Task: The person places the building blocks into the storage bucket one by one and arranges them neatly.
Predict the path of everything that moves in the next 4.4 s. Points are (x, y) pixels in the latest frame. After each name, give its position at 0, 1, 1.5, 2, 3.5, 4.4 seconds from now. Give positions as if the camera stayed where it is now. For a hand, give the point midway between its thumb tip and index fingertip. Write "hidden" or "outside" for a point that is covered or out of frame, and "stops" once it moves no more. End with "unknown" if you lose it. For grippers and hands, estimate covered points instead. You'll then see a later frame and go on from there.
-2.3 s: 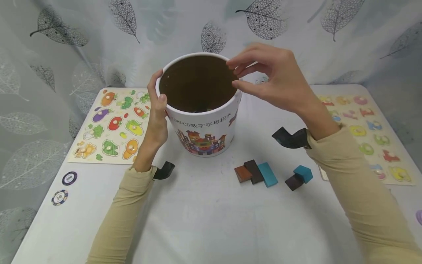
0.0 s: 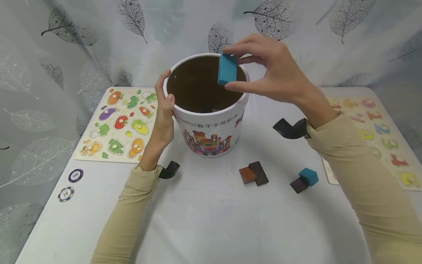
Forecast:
dark brown rectangular block: (258, 173) (258, 173) (260, 174) (266, 161) hidden hidden
right hand: (231, 70) (263, 134) (259, 178) (267, 163) (249, 95) (251, 189)

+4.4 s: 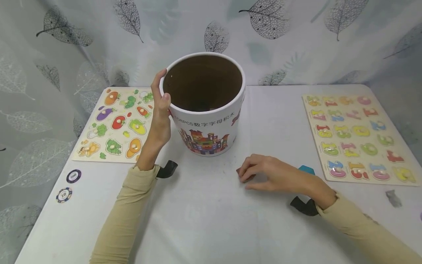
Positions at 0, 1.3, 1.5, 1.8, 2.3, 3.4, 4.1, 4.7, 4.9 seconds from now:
orange-brown block: (245, 174) (256, 91) (235, 72) (223, 73) hidden hidden hidden hidden hidden
small teal cube: (307, 171) (307, 171) (307, 171) (307, 171) (307, 171) (298, 159) (234, 74) hidden hidden
right hand: (248, 187) (260, 97) (242, 75) (231, 73) (259, 92) (299, 164) (244, 78) (237, 90) (256, 118)

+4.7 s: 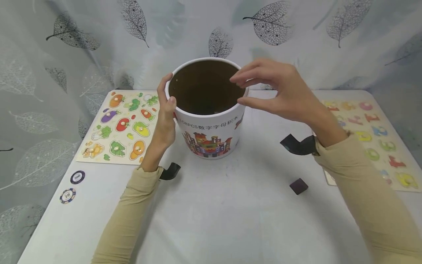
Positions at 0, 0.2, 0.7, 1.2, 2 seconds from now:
small dark purple cube: (299, 186) (299, 186) (299, 186) (299, 184) (235, 87)
right hand: (241, 94) (259, 121) (302, 183) (301, 187) (242, 92)

